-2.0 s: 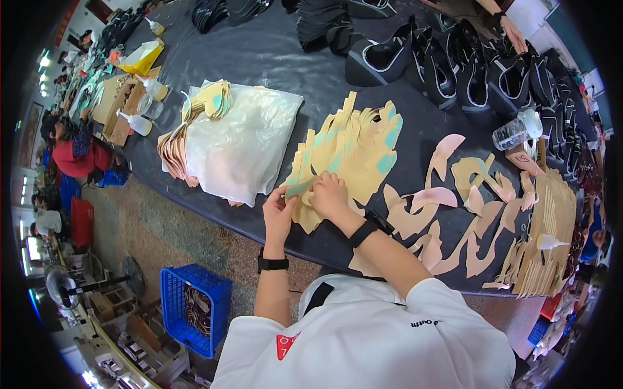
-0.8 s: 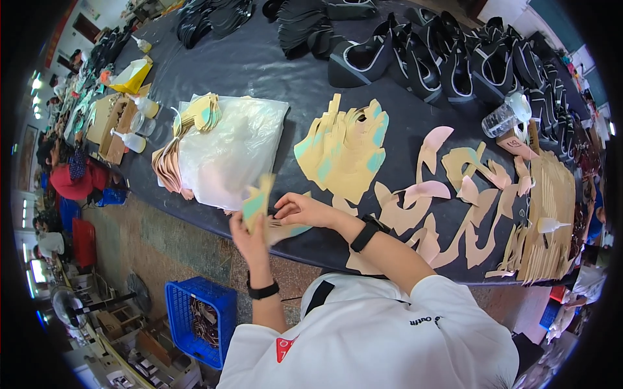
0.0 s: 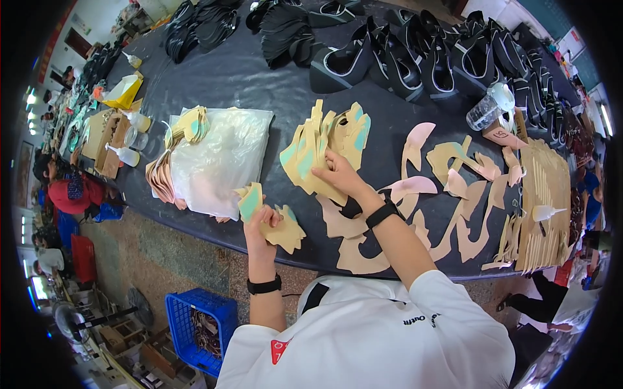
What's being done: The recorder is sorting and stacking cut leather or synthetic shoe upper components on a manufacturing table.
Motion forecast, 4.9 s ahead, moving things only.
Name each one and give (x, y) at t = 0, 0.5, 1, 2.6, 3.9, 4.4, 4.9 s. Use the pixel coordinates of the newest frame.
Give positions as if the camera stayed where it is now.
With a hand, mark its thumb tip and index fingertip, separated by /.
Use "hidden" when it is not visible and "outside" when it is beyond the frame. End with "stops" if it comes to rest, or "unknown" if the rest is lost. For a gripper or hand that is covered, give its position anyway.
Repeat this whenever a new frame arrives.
stack of yellow shoe pieces with teal marks: (269, 218) (305, 189) (306, 187) (301, 181) (263, 216) (257, 199) (277, 196)
bunch of yellow shoe pieces with teal marks: (329, 150) (334, 146) (335, 140) (330, 142) (331, 148) (338, 136) (338, 136)
left hand: (262, 208)/(263, 196) (293, 186)/(299, 166) (292, 178)/(299, 168) (296, 170)/(298, 164) (257, 211)/(256, 193) (253, 195)/(256, 178) (277, 201)/(273, 183)
right hand: (311, 170)/(312, 162) (305, 173)/(293, 179) (317, 167)/(310, 167) (322, 153)/(325, 151) (298, 176)/(314, 161) (293, 171)/(281, 158) (281, 201)/(283, 177)

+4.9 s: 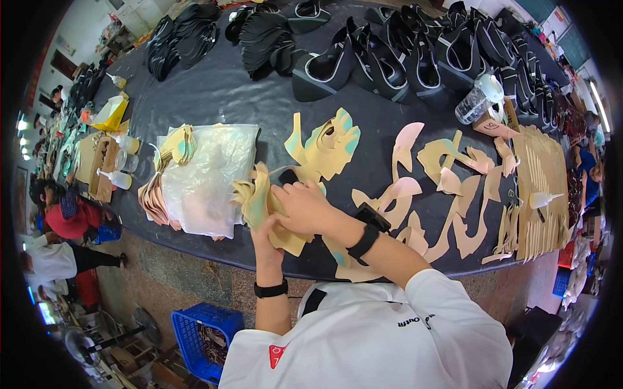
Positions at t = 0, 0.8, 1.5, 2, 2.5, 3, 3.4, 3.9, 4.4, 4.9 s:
stack of yellow shoe pieces with teal marks: (269, 212) (273, 225) (243, 247) (246, 210) (255, 232) (282, 210) (280, 218) (249, 241) (268, 222) (282, 215)
bunch of yellow shoe pieces with teal marks: (325, 146) (325, 146) (325, 146) (325, 146) (322, 147) (313, 157) (313, 157) (314, 151) (306, 186) (281, 212)
left hand: (269, 218)/(263, 199) (265, 229)/(268, 209) (234, 250)/(239, 227) (248, 218)/(250, 206) (245, 229)/(246, 208) (258, 209)/(275, 191) (265, 215)/(277, 206) (228, 238)/(241, 233) (259, 219)/(261, 206) (268, 219)/(278, 203)
right hand: (273, 216)/(273, 192) (282, 179)/(282, 173) (273, 171)/(274, 179) (249, 202)/(254, 196) (310, 168)/(320, 159) (276, 203)/(277, 213) (296, 196)/(294, 194) (306, 177)/(302, 171) (303, 187)/(293, 179) (286, 220)/(292, 213)

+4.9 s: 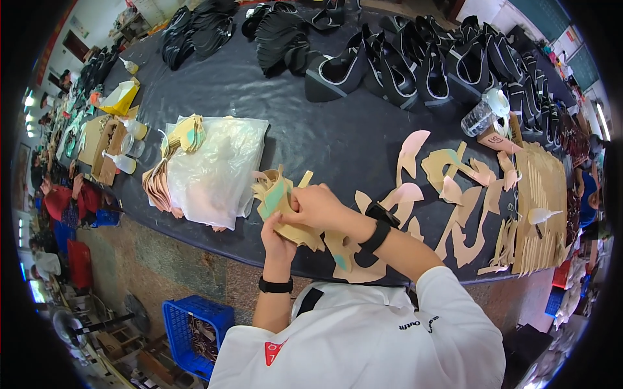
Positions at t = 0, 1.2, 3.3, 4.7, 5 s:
stack of yellow shoe pieces with teal marks: (286, 210) (296, 187) (290, 194) stops
bunch of yellow shoe pieces with teal marks: (286, 206) (297, 187) (290, 194) stops
curved pink-beige shoe upper piece: (393, 198) (393, 198) (371, 232) (403, 223) (396, 227)
left hand: (273, 212)/(283, 198) (278, 183)/(286, 176) outside (348, 232)/(340, 218) (339, 248)/(321, 218)
right hand: (290, 214)/(297, 208) (356, 150)/(355, 151) (337, 259)/(339, 252) (401, 245)/(400, 240) (386, 201)/(380, 190)

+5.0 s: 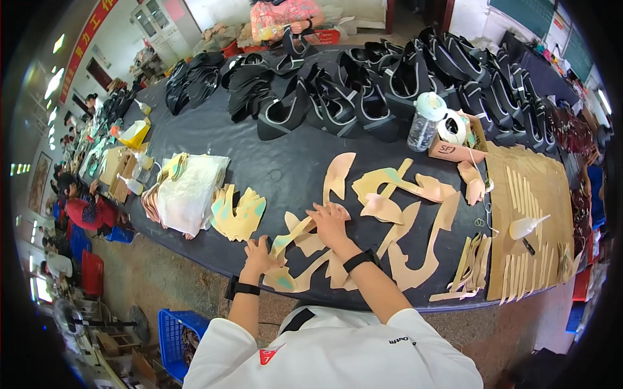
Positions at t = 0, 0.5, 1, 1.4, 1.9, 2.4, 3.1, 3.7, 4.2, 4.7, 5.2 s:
curved pink-beige shoe upper piece: (288, 237) (277, 226) (271, 216) (254, 202) (255, 200) (277, 174) (294, 196) (297, 196) (297, 198) (291, 194) (283, 195)
curved pink-beige shoe upper piece: (300, 280) (300, 280) (290, 259) (293, 257) (297, 255) stops
left hand: (280, 265)/(265, 238) (254, 248)/(255, 233) (248, 232)/(252, 220) (232, 215)/(235, 200) (235, 204)/(243, 189) (238, 185)/(249, 176) (290, 220)/(293, 203) (295, 222)/(297, 205) (294, 223)/(297, 205) (287, 217)/(287, 205) (270, 236)/(274, 231)
right hand: (318, 222)/(310, 213) (316, 200)/(313, 199) (289, 250)/(289, 242) (296, 234)/(294, 227) (283, 201)/(281, 191) (316, 168)/(315, 161) (327, 145)/(325, 143) (324, 168)/(315, 155) (326, 164)/(324, 163) (334, 161)/(329, 157) (331, 268)/(338, 256)

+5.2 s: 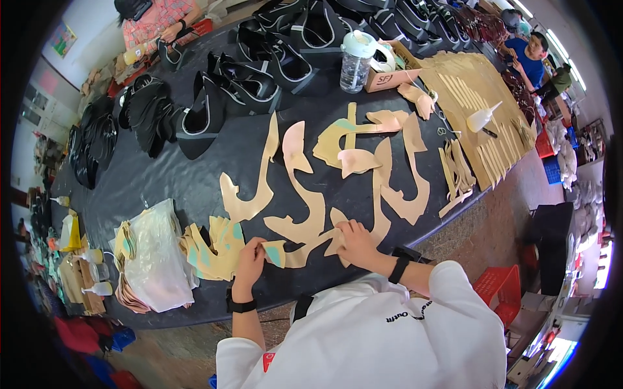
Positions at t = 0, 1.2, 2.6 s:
curved pink-beige shoe upper piece: (306, 249) (312, 263) (333, 262)
left hand: (263, 249)/(264, 241) (275, 269)/(259, 254) (424, 215)/(422, 208)
right hand: (341, 242)/(340, 227) (348, 249)/(348, 245) (445, 171)/(462, 154)

